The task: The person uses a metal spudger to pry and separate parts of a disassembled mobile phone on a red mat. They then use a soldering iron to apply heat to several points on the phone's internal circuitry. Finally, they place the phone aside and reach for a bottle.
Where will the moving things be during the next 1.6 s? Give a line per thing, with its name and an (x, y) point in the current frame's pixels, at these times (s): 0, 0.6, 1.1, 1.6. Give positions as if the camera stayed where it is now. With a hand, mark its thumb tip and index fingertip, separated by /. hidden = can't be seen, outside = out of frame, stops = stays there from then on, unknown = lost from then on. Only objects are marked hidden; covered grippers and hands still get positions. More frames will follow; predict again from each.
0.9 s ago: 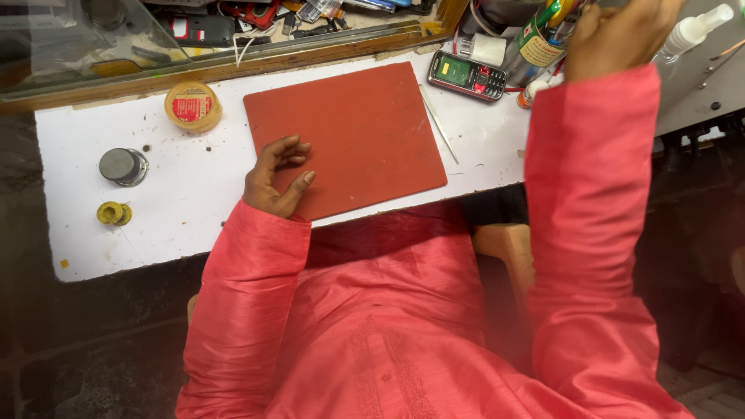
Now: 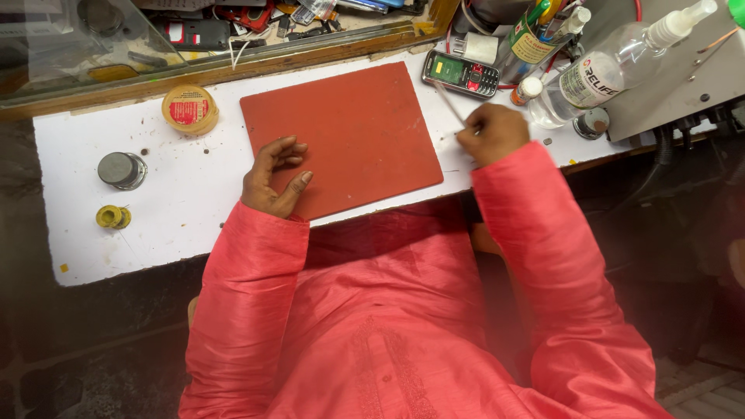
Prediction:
metal tweezers: (454, 109) (567, 25) hidden hidden
right hand: (463, 128)/(469, 123) outside (519, 51)/(534, 23) (471, 94)/(464, 51)

